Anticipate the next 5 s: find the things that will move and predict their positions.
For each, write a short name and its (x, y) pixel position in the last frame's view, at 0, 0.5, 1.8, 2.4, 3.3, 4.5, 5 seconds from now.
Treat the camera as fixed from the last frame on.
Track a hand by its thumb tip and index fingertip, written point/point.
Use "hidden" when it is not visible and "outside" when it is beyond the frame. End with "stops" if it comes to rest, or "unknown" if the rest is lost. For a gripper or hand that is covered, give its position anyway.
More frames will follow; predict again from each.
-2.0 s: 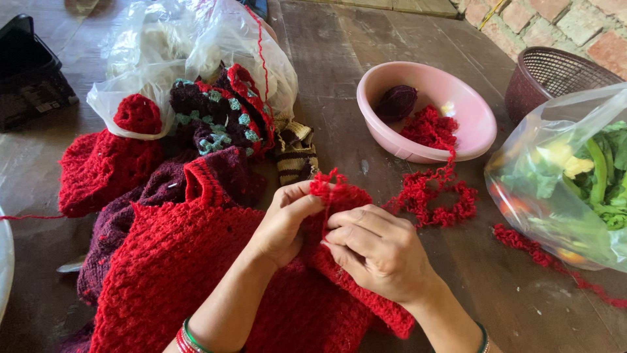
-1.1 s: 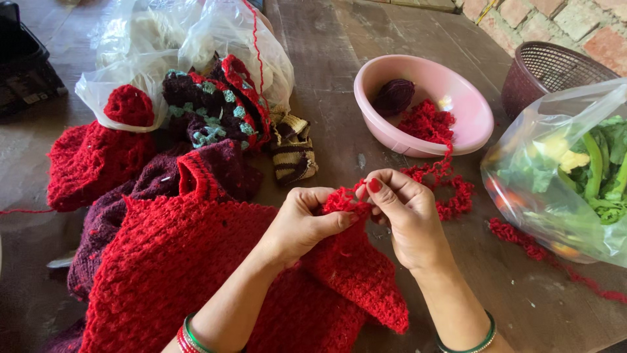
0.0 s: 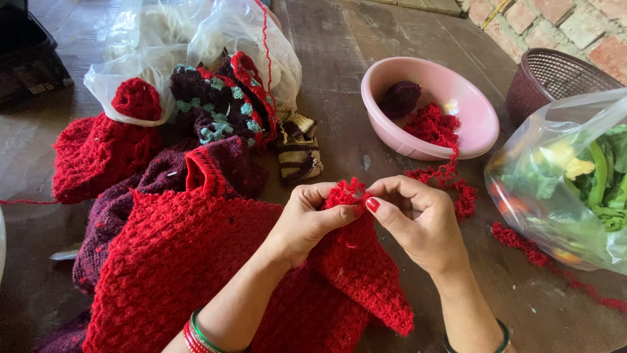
left hand: (356, 212)/(361, 203) (350, 205)/(359, 194) (359, 203)/(351, 180) (357, 205)/(359, 202) stops

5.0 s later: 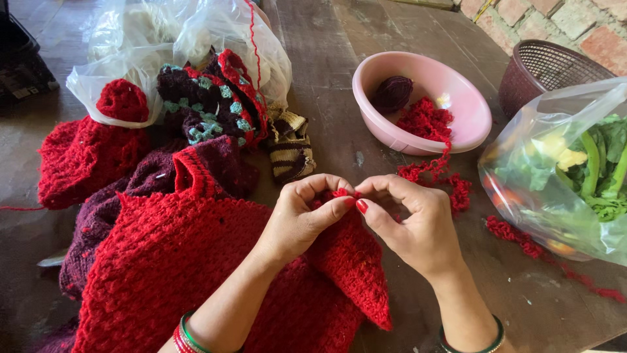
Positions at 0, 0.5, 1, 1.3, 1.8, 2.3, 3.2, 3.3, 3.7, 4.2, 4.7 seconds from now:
left hand: (349, 201)/(349, 197) (341, 206)/(346, 180) (341, 204)/(344, 197) (342, 204)/(334, 197) (348, 210)/(350, 199) (342, 199)/(343, 193) (347, 205)/(343, 191) (348, 206)/(344, 191) (351, 206)/(347, 197) (350, 207)/(347, 200) (352, 209)/(350, 202)
right hand: (363, 204)/(364, 191) (375, 196)/(368, 197) (364, 200)/(361, 195) (365, 203)/(359, 197) (363, 206)/(368, 203) (363, 213)/(370, 214) (372, 207)/(373, 200) (371, 210)/(372, 201) (371, 213)/(372, 203) (367, 202)/(376, 193) (362, 200)/(373, 196)

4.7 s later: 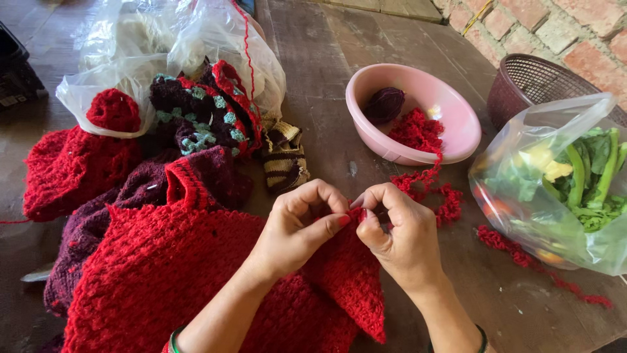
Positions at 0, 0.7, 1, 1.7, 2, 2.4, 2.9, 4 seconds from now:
left hand: (346, 219)/(344, 212) (334, 213)/(340, 210) (334, 211)/(338, 209) (344, 215)/(346, 213) (348, 223)/(350, 218) (349, 223)/(350, 218) (349, 225)/(347, 218) (341, 216)/(342, 216)
right hand: (356, 211)/(366, 206) (353, 216)/(354, 210) (351, 218)/(357, 212) (356, 213)/(359, 203) (358, 212)/(358, 209) (363, 215)/(357, 209) (366, 210)/(359, 207) (357, 221)/(353, 219)

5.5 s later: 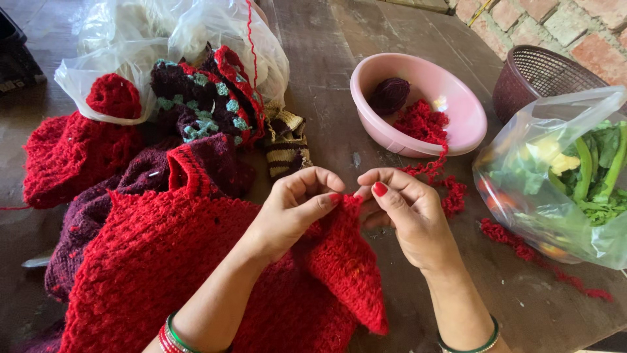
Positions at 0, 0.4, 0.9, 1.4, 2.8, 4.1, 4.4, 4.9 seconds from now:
red knitted sweater: (280, 276) (280, 276) (281, 276) (281, 275) (279, 266) (278, 272) (279, 271) (267, 268)
left hand: (337, 198)/(341, 190) (335, 201)/(341, 195) (341, 199)/(347, 202) (349, 211)/(348, 208) (302, 184)/(309, 172) (298, 159)/(301, 163) (305, 163)/(305, 164) (267, 129)/(264, 133)
right hand: (377, 191)/(363, 185) (364, 200)/(357, 197) (360, 198)/(355, 197) (364, 196)/(357, 196) (405, 180)/(400, 171) (352, 223)/(353, 205) (352, 224)/(348, 206) (320, 231)/(322, 231)

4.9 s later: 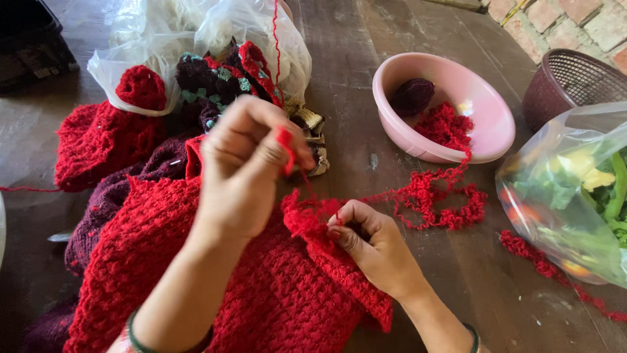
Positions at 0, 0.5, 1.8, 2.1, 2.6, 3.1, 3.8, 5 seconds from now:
red knitted sweater: (279, 267) (282, 262) (292, 271) (291, 272) (289, 280) stops
left hand: (286, 130)/(282, 133) (218, 113)/(206, 123) (343, 224)/(342, 214) (346, 226)/(343, 221) (353, 237)/(352, 229) (348, 238)/(350, 230) (339, 202)/(333, 205) (355, 227)/(358, 222)
right hand: (333, 234)/(335, 233) (327, 246)/(328, 239) (362, 210)/(358, 210) (375, 208)/(365, 202) (422, 208)/(407, 225) (417, 201)/(409, 192) (376, 224)/(376, 217) (377, 229)/(373, 218)

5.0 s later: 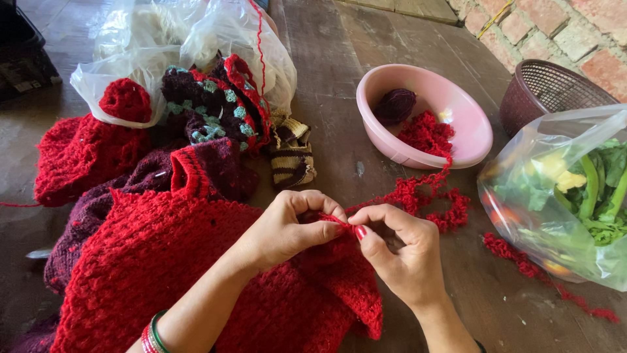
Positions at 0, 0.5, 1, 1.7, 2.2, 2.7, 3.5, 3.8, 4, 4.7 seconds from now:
left hand: (339, 230)/(342, 225) (339, 234)/(339, 225) (342, 229)/(341, 228) (339, 234)/(340, 226) (338, 249)/(343, 233) (333, 244)/(337, 228) (328, 257)/(330, 246) (326, 242)/(338, 231) (337, 257)/(344, 244) (335, 241)/(337, 238)
right hand: (360, 231)/(356, 221) (355, 229)/(360, 220) (362, 225)/(356, 220) (379, 218)/(369, 219) (377, 238)/(370, 233) (426, 245)/(412, 262) (569, 199)/(559, 182) (383, 235)/(379, 216) (373, 224)/(376, 220) (372, 227)/(370, 216)

